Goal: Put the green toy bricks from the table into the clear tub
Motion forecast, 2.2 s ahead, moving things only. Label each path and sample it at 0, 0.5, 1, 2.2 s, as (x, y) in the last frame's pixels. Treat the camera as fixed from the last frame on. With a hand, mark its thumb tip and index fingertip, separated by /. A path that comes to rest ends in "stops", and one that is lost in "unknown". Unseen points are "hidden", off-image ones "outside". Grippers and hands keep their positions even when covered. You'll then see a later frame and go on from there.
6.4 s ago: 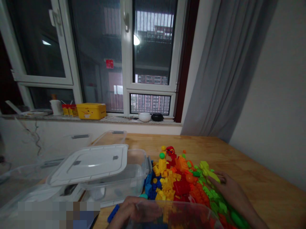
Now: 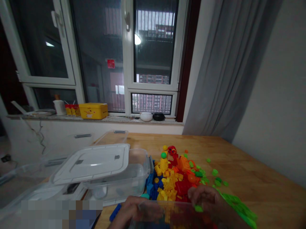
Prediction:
right hand: (201, 209)/(196, 202) (201, 210)/(195, 204) (198, 205)/(195, 202) (224, 180)/(223, 179)

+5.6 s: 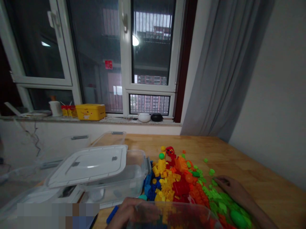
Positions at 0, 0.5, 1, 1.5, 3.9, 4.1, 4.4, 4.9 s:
rounded green toy brick: (214, 182) (216, 178) (198, 179) (197, 210) hidden hidden hidden hidden
right hand: (216, 178)/(215, 180) (218, 175)/(216, 176) (202, 176)/(195, 177) (198, 203)/(190, 210) (215, 180)/(214, 182) (215, 181)/(213, 182) (218, 182)/(214, 182) (217, 184)/(213, 183)

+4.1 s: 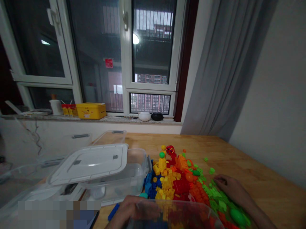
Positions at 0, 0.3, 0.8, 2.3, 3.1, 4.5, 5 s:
square light-green toy brick: (214, 183) (214, 183) (213, 183) (196, 205) (198, 208) hidden hidden
right hand: (215, 180)/(213, 181) (218, 180)/(214, 181) (217, 183)/(213, 182) (195, 207)/(194, 206) (196, 209)/(193, 206) (207, 174)/(205, 173) (226, 187)/(229, 192)

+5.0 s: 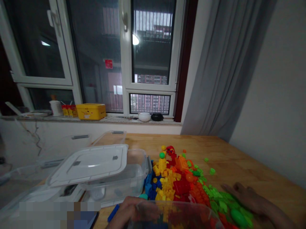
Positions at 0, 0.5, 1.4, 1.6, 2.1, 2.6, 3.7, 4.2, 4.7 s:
small studded green toy brick: hidden hidden hidden (220, 184) (214, 197) (201, 222) hidden hidden hidden
right hand: (226, 188)/(229, 193) (214, 182)/(214, 183) (220, 182)/(216, 177) (222, 187)/(217, 182) (205, 173)/(201, 167) (207, 226)/(196, 216) (200, 184)/(196, 182) (216, 176)/(215, 176) (218, 180)/(214, 179)

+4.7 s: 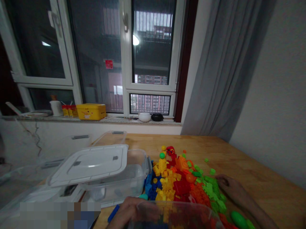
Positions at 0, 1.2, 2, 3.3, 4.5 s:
long light-green toy brick: (215, 185) hidden (200, 205) (198, 219) hidden
right hand: (218, 181)/(215, 179) (201, 178)/(199, 176) (198, 197)/(195, 196) (200, 214)/(194, 210) (220, 174)/(217, 171)

